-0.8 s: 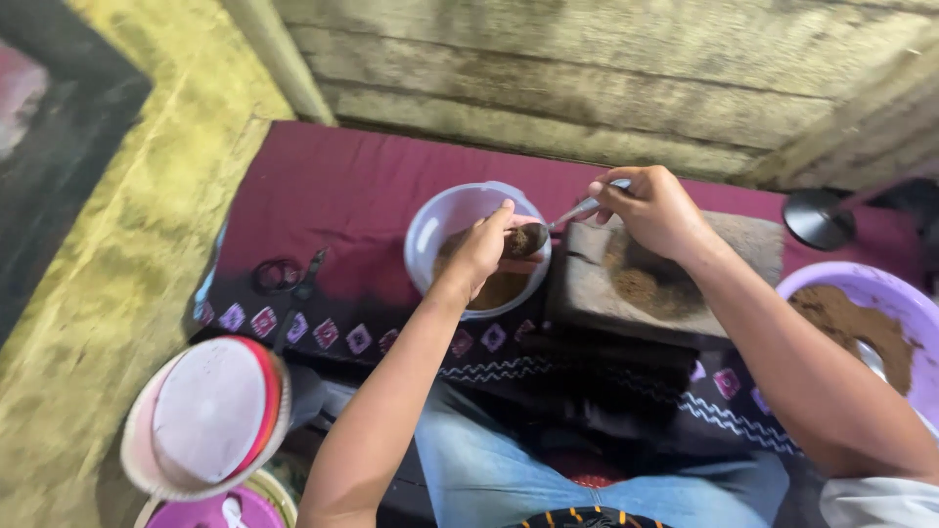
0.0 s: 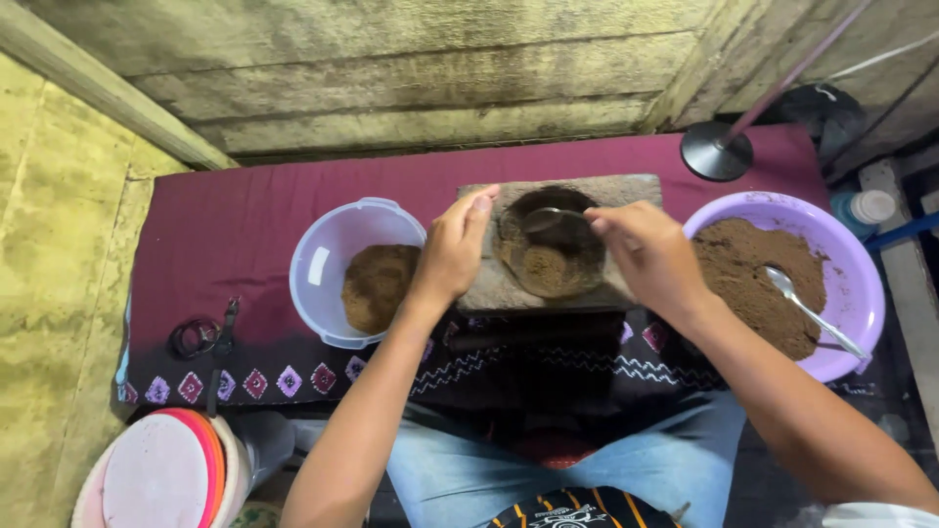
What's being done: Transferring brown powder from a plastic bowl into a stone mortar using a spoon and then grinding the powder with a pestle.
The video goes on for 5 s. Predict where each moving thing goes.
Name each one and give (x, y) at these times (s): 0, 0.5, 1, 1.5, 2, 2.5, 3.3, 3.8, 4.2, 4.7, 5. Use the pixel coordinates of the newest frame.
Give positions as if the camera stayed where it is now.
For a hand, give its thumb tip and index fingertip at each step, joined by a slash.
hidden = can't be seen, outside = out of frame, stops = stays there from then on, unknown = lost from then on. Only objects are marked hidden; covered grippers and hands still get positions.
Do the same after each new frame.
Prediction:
small metal spoon: (572, 214) (422, 274) (415, 267) (407, 259) (459, 218) (579, 241) (399, 275) (409, 272) stops
left hand: (481, 196)/(498, 185) (314, 234)/(327, 216) (318, 240)/(332, 226) (276, 249)/(299, 235) (343, 230)/(374, 225) (545, 221)/(549, 206) (343, 299)/(327, 266) (686, 483)/(692, 350) (580, 383)/(603, 318) (502, 361)/(496, 339) (480, 352)/(472, 325)
right hand: (595, 226)/(583, 220) (397, 267)/(402, 265) (385, 272)/(397, 268) (372, 244)/(378, 244) (442, 193)/(445, 197) (603, 251)/(593, 243) (385, 255)/(396, 240) (599, 290)/(561, 266) (630, 454)/(598, 361) (589, 382)/(581, 370) (549, 346)/(539, 323)

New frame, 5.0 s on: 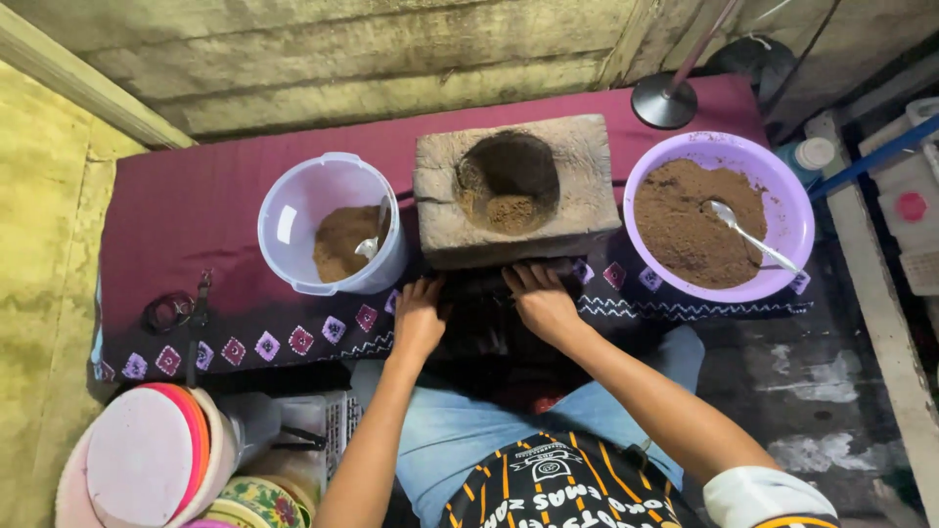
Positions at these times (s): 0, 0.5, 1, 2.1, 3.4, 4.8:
long dark pestle: (478, 285) (477, 321) (443, 227) outside (475, 54) (504, 93)
left hand: (452, 307)/(442, 282) (454, 332)/(441, 312) (426, 173)/(421, 196) (539, 76)/(519, 115) (539, 88)/(514, 125) (459, 139)/(452, 131)
right hand: (517, 297)/(506, 274) (518, 307)/(510, 283) (483, 219)/(483, 186) (510, 194)/(524, 172) (520, 192)/(533, 184) (569, 112)/(579, 142)

